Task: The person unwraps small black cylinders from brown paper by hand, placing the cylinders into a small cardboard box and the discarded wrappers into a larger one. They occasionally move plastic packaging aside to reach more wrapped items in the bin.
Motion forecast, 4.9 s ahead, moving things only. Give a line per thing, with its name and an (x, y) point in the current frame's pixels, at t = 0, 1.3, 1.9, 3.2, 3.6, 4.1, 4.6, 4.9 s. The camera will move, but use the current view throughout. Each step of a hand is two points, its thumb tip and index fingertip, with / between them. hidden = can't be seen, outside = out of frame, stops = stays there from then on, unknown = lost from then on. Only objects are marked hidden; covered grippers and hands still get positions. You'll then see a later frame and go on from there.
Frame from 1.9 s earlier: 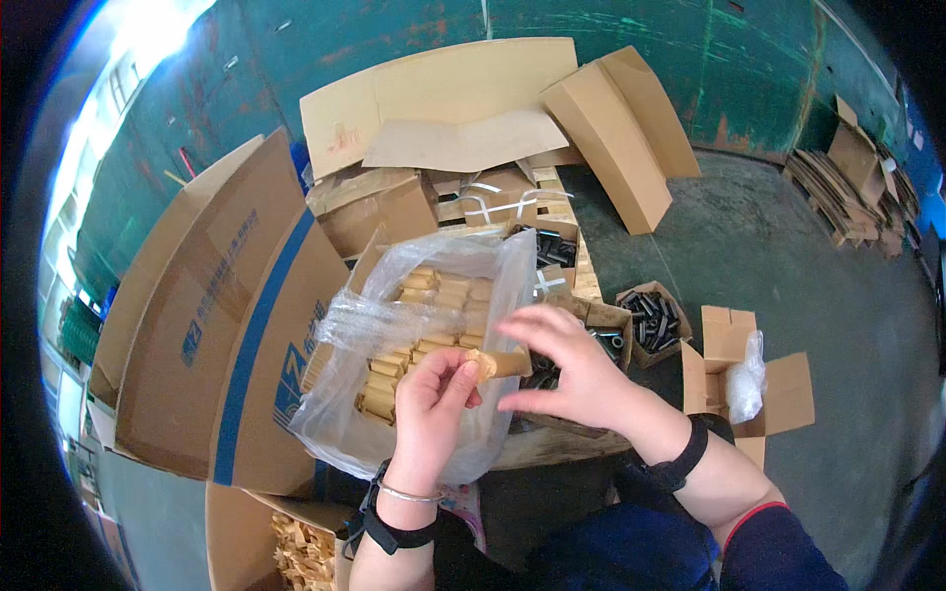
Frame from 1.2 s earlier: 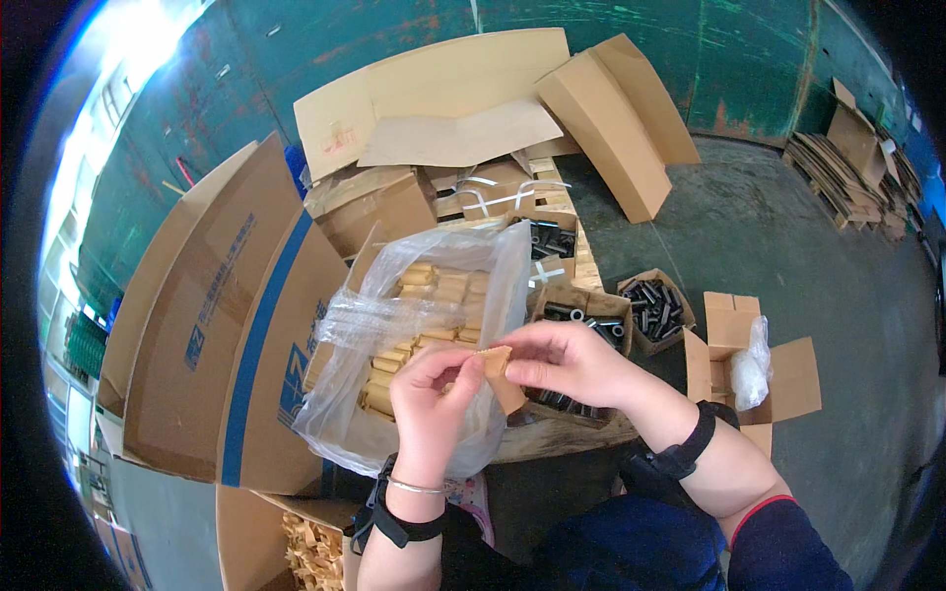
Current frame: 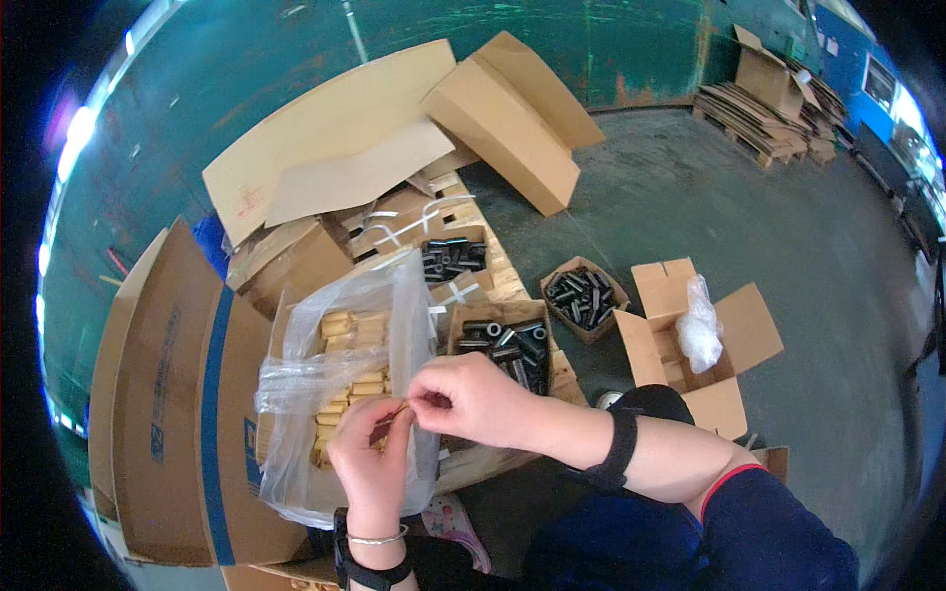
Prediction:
black metal cylinder: (407, 422) (379, 442) (398, 402) (396, 405) (414, 366) hidden hidden hidden
brown paper wrapper: (402, 408) (374, 438) (392, 406) (418, 409) (404, 399) (364, 441) (382, 558) hidden
left hand: (402, 416)/(397, 412) (328, 410)/(332, 403) (366, 404)/(387, 418) (380, 393)/(399, 392) (360, 388)/(379, 405) (336, 402)/(347, 405) (343, 518)/(364, 525) outside
right hand: (416, 411)/(419, 400) (404, 410)/(396, 435) (407, 425)/(432, 400) (405, 436)/(416, 395) (432, 332)/(435, 337) (473, 333)/(496, 336) (391, 531)/(352, 451) (400, 451)/(394, 397)

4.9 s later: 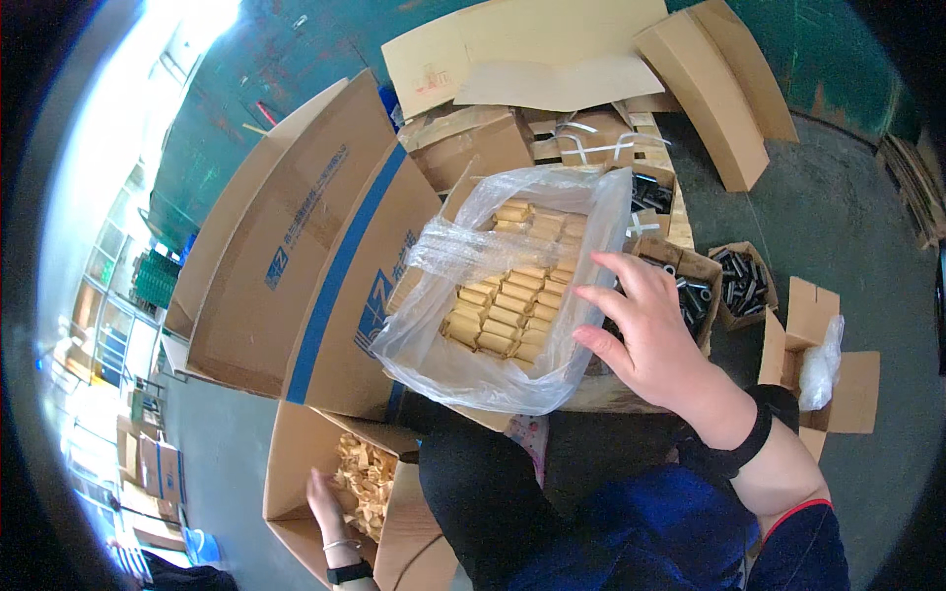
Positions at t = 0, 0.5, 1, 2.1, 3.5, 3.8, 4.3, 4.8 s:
black metal cylinder: hidden hidden hidden (595, 296) (603, 342) (607, 351) (640, 255) (604, 316)
brown paper wrapper: hidden hidden hidden (595, 296) (602, 339) (605, 346) (640, 255) (601, 318)
left hand: (313, 467)/(320, 464) (525, 235)/(519, 222) (525, 219)/(515, 219) (573, 316)/(584, 305) (583, 319)/(579, 316) (594, 331)/(593, 325) (466, 279)/(465, 283) (621, 335)/(609, 319)
right hand: (579, 345)/(591, 291) (560, 378)/(567, 329) (592, 330)/(602, 291) (628, 271)/(621, 276) (606, 325)/(607, 309) (610, 325)/(611, 322) (677, 248)/(668, 254) (631, 287)/(623, 289)

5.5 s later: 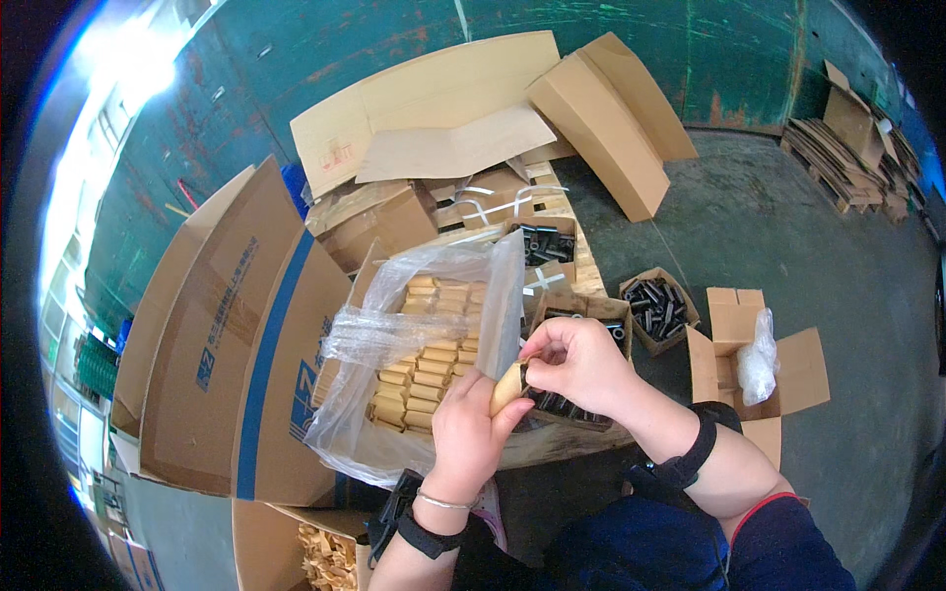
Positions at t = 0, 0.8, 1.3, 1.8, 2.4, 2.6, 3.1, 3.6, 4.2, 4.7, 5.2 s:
black metal cylinder: (510, 387) (468, 370) (497, 357) (496, 355) hidden hidden hidden hidden hidden hidden hidden
brown paper wrapper: (507, 389) (469, 389) (483, 371) (466, 363) (289, 526) hidden hidden hidden hidden hidden hidden
black metal cylinder: hidden hidden hidden hidden hidden hidden hidden hidden (492, 372) (503, 345) (506, 330)
brown paper wrapper: hidden hidden hidden hidden hidden hidden hidden hidden (492, 372) (503, 345) (506, 330)
left hand: (532, 402)/(495, 396) (442, 359)/(480, 403) (480, 369)/(513, 391) (451, 377)/(451, 402) (270, 518)/(275, 511) (289, 543)/(282, 534) (416, 345)/(416, 327) (437, 286)/(420, 291) (481, 356)/(489, 353) (469, 353)/(489, 348) (466, 347)/(475, 341)
right hand: (530, 369)/(527, 359) (504, 374)/(510, 358) (520, 349)/(516, 350) (511, 349)/(500, 348) (585, 357)/(595, 348) (577, 390)/(582, 378) (544, 394)/(548, 383) (538, 406)/(545, 396) (499, 390)/(486, 352) (528, 329)/(519, 312) (542, 308)/(536, 310)

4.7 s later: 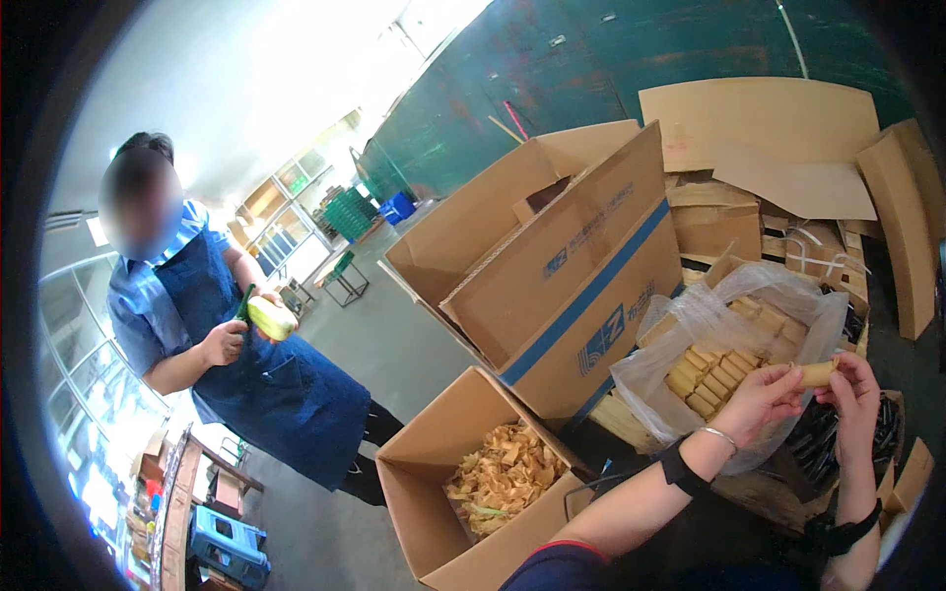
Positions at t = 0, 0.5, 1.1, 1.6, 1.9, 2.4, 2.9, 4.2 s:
black metal cylinder: (814, 375) (820, 365) (805, 385) (792, 404) (798, 409) hidden hidden (800, 405)
brown paper wrapper: (814, 375) (820, 365) (803, 382) (792, 394) (797, 391) hidden hidden (797, 401)
left hand: (794, 367)/(802, 373) (792, 362)/(796, 362) (786, 358)/(783, 361) (778, 375)/(780, 371) (785, 385)/(785, 377) (775, 404)/(770, 397) (779, 391)/(777, 390) (780, 387)/(785, 404)
right hand: (836, 372)/(835, 356) (848, 362)/(842, 362) (827, 380)/(831, 362) (789, 404)/(794, 388) (800, 404)/(802, 386) (789, 404)/(796, 402) (809, 379)/(805, 386) (790, 419)/(810, 402)

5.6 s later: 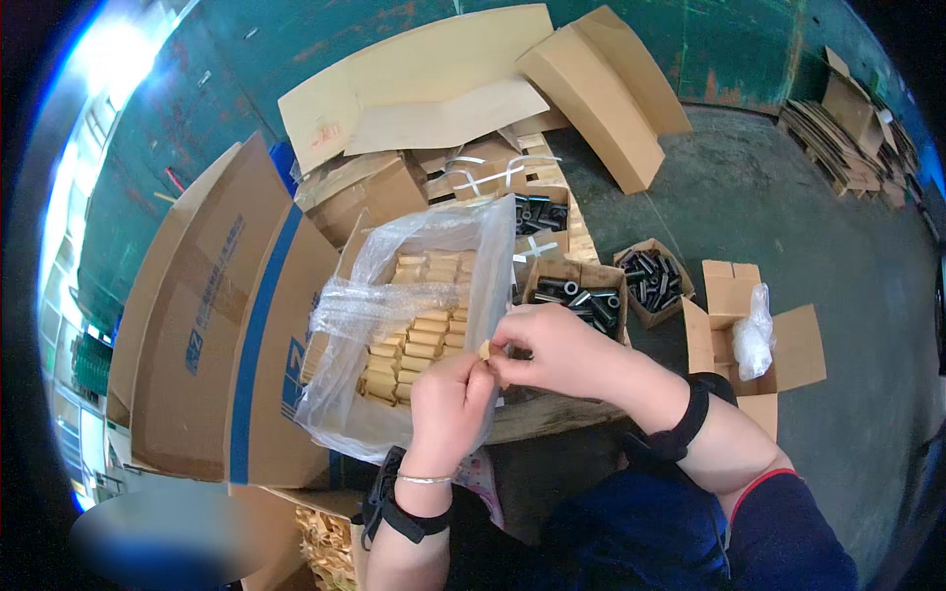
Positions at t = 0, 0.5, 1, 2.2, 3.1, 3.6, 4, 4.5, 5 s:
black metal cylinder: (498, 368) (520, 322) (503, 354) (460, 336) (504, 343) (482, 376) (468, 362) (482, 323) (517, 307)
brown paper wrapper: (492, 359) (520, 318) (503, 351) (470, 346) (500, 358) (472, 382) (459, 368) (474, 329) (506, 314)
left hand: (481, 365)/(480, 379) (382, 354)/(401, 370) (467, 358)/(482, 347) (440, 333)/(486, 372) (453, 331)/(503, 367) (428, 345)/(466, 370) (421, 342)/(446, 361) (491, 350)/(495, 368) (409, 342)/(426, 356)
right hand: (497, 367)/(505, 349) (548, 282)/(535, 287) (523, 316)/(514, 320) (504, 328)/(502, 337) (517, 314)/(522, 319) (475, 374)/(472, 384) (488, 380)/(500, 351) (507, 318)/(509, 317) (548, 286)/(545, 295)

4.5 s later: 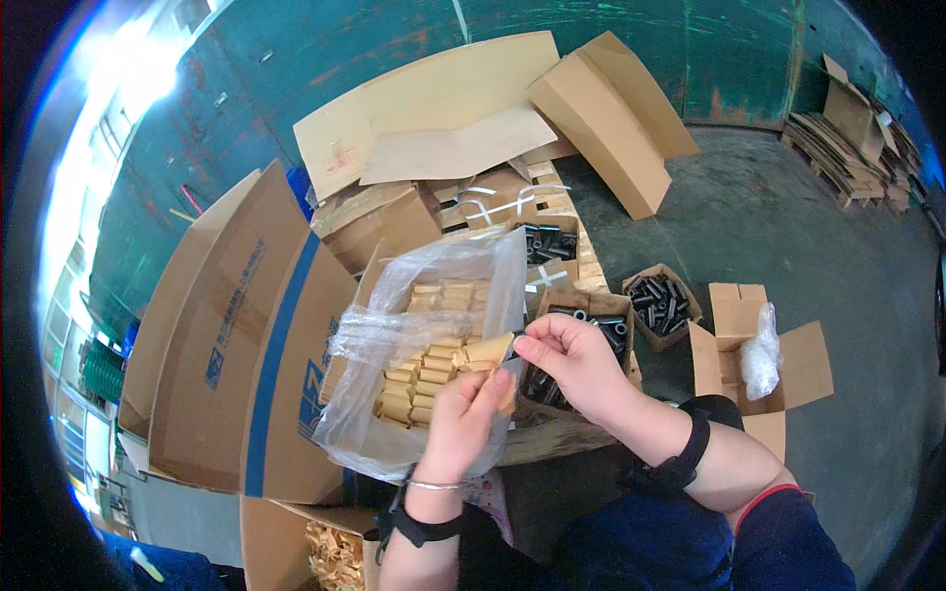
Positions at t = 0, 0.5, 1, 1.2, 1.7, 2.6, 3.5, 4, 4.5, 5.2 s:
black metal cylinder: (495, 350) (528, 336) (539, 329) (573, 342) hidden hidden hidden hidden hidden hidden
brown paper wrapper: (488, 356) (518, 341) (391, 362) (370, 368) (280, 502) hidden hidden hidden hidden hidden
clear bubble wrap sheet: (390, 332) (390, 332) (390, 332) (390, 332) (390, 332) (390, 332) (377, 338) (390, 341) (390, 338) (347, 392)
left hand: (504, 376)/(507, 392) (427, 367)/(442, 380) (406, 358)/(425, 364) (355, 360)/(378, 366) (270, 505)/(289, 502) (308, 571)/(287, 554) (464, 320)/(442, 294) (416, 349)/(413, 353) (399, 366)/(399, 362) (282, 436)/(281, 429)
right hand: (519, 346)/(520, 345) (557, 315)/(554, 323) (557, 315)/(557, 325) (582, 318)/(589, 319) (582, 335)/(564, 335) (435, 554)/(427, 535) (636, 486)/(614, 464) (644, 477)/(623, 456) (644, 481)/(625, 456) (568, 439)/(542, 398)

